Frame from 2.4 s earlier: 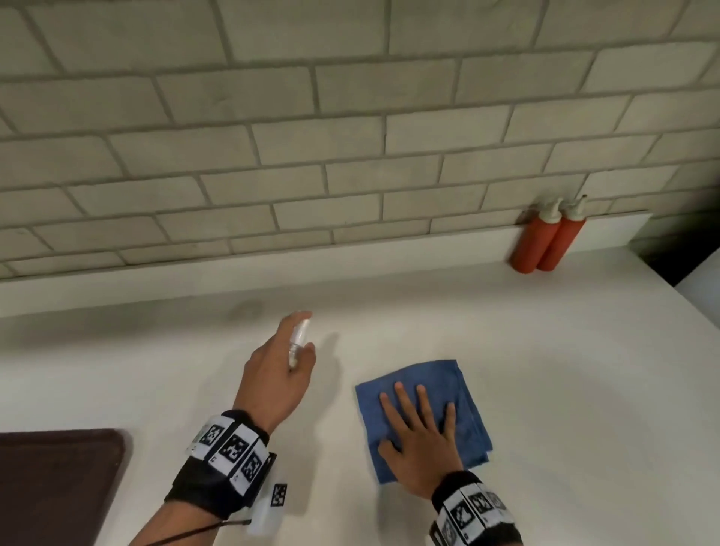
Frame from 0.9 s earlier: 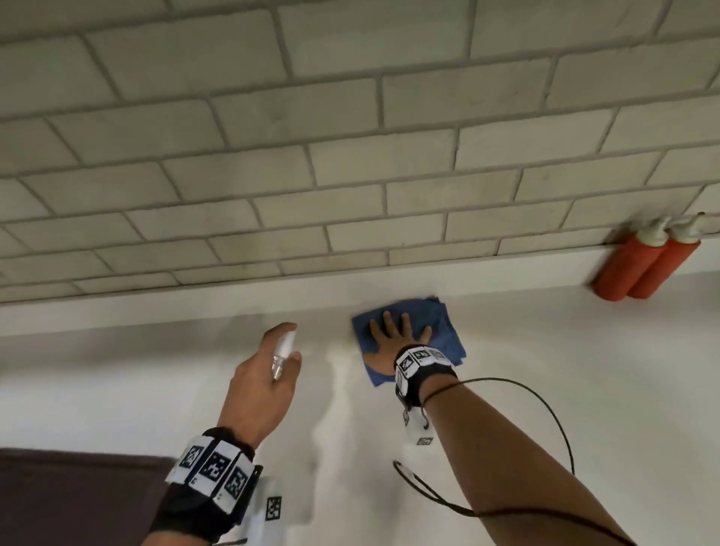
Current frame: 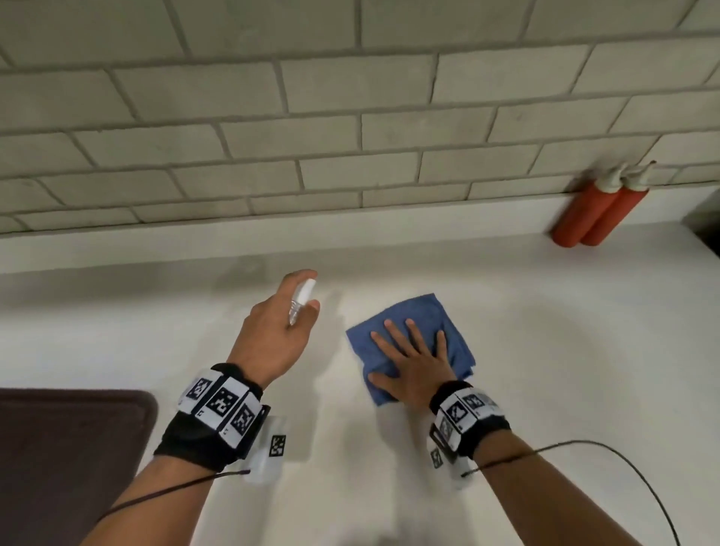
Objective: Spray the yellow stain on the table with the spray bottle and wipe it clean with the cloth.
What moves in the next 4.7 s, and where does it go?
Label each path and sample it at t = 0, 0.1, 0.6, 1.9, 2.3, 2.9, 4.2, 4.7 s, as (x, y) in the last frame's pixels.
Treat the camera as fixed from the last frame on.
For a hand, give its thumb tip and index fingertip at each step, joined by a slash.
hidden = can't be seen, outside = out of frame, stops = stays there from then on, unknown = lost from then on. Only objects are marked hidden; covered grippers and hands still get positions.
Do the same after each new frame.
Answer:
small clear spray bottle: (296, 308) (309, 315) (310, 341) (258, 545) outside outside outside outside
blue cloth: (411, 347) (440, 314) (422, 339) (458, 536) (404, 434) outside outside outside
left hand: (312, 299)/(316, 274) (326, 305)/(329, 279) (326, 331)/(329, 303) (286, 522)/(282, 476) outside/(191, 515) outside/(120, 504) outside outside
right hand: (370, 376)/(373, 334) (397, 332)/(407, 298) (376, 359)/(385, 323) outside/(406, 519) (345, 456)/(364, 399) outside/(318, 521) outside outside

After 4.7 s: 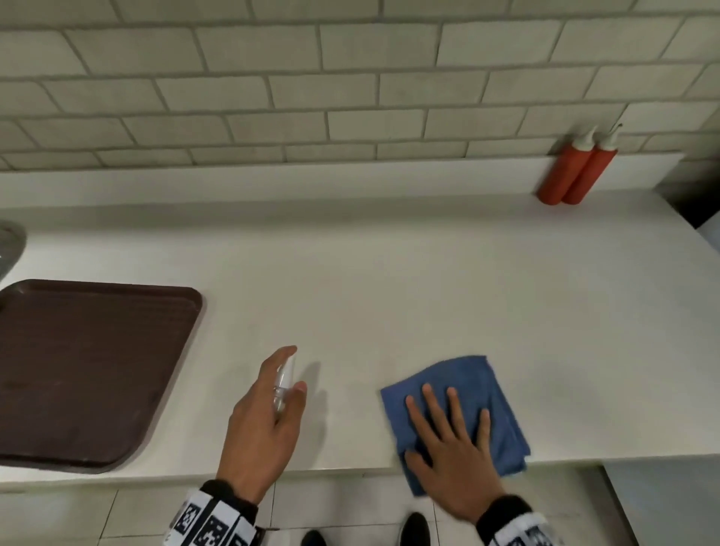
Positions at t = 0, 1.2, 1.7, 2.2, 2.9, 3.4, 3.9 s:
small clear spray bottle: (280, 393) (252, 261) (280, 223) (348, 199) (387, 208) (381, 253) (294, 338)
blue cloth: (454, 420) (386, 345) (303, 320) (437, 324) (505, 286) (500, 279) (488, 382)
left hand: (300, 384)/(298, 351) (261, 258)/(266, 242) (293, 219)/(300, 198) (356, 200)/(359, 188) (398, 203)/(398, 186) (391, 246)/(392, 234) (311, 331)/(316, 313)
right hand: (408, 457)/(409, 402) (346, 375)/(354, 343) (256, 357)/(262, 337) (393, 352)/(400, 320) (466, 290)/(470, 266) (461, 283)/(466, 260) (446, 394)/(448, 376)

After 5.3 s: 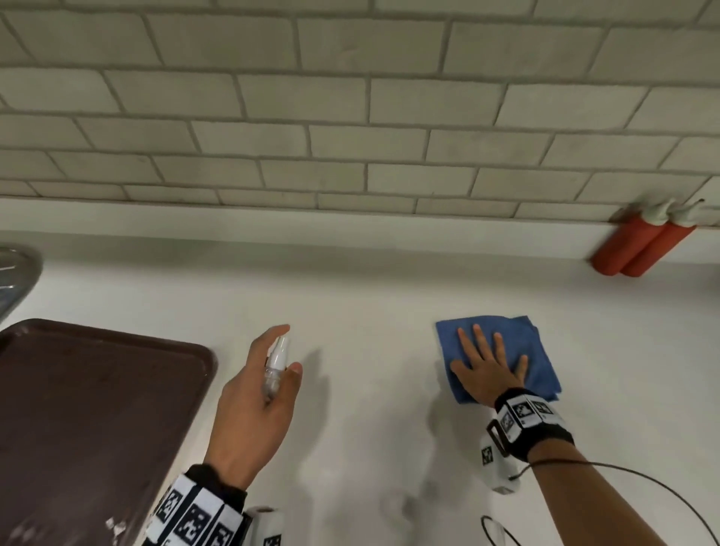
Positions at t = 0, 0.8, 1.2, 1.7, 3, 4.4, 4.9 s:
small clear spray bottle: (272, 377) (331, 288) (326, 289) (358, 292) (155, 440) outside outside
blue cloth: (497, 358) (381, 304) (451, 279) (474, 289) (324, 394) outside outside
left hand: (294, 368)/(293, 334) (336, 285)/(334, 253) (333, 287)/(331, 253) (362, 289)/(361, 259) (207, 414)/(212, 372) outside outside
right hand: (451, 362)/(459, 331) (348, 322)/(346, 298) (411, 284)/(415, 267) (435, 299)/(436, 275) (277, 426)/(287, 387) outside/(441, 502) outside/(459, 544)

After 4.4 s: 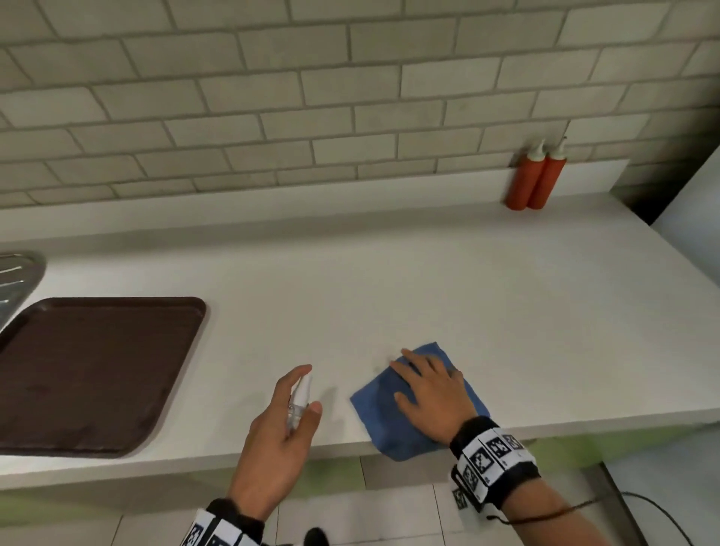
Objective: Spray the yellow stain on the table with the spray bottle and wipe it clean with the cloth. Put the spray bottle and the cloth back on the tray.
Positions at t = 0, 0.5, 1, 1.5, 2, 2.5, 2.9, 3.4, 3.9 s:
small clear spray bottle: (297, 412) (289, 435) (210, 407) (63, 357) outside outside (2, 324) (21, 329) (20, 337)
blue cloth: (416, 403) (409, 415) (335, 421) (175, 388) (98, 368) (72, 343) (119, 362) stops
left hand: (316, 402)/(315, 369) (313, 424)/(309, 398) (243, 396)/(241, 377) (116, 353)/(120, 333) (10, 358)/(8, 342) outside/(2, 318) (33, 326)/(33, 314) (52, 347)/(42, 331) unknown
right hand: (396, 395)/(389, 363) (401, 392)/(405, 390) (328, 391)/(335, 397) (176, 349)/(181, 359) (85, 326)/(96, 334) (82, 309)/(95, 303) (151, 349)/(163, 344) (149, 364)/(175, 358) unknown

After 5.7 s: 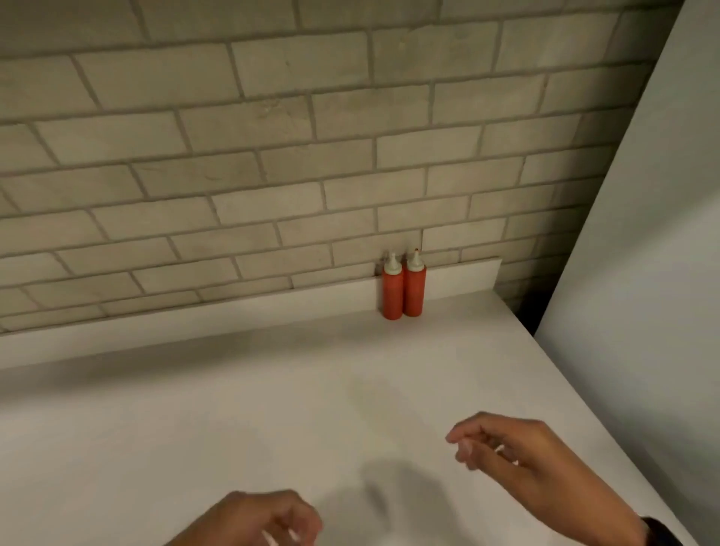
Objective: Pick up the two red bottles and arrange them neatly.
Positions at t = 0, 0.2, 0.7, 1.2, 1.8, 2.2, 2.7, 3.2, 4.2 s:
red squeeze bottle: (393, 292) (393, 292) (393, 291) (390, 297) (343, 309) (231, 407) (103, 485) (153, 363) (187, 330)
red squeeze bottle with orange tip: (414, 288) (414, 288) (414, 287) (413, 290) (398, 298) (309, 374) (178, 462) (188, 354) (207, 326)

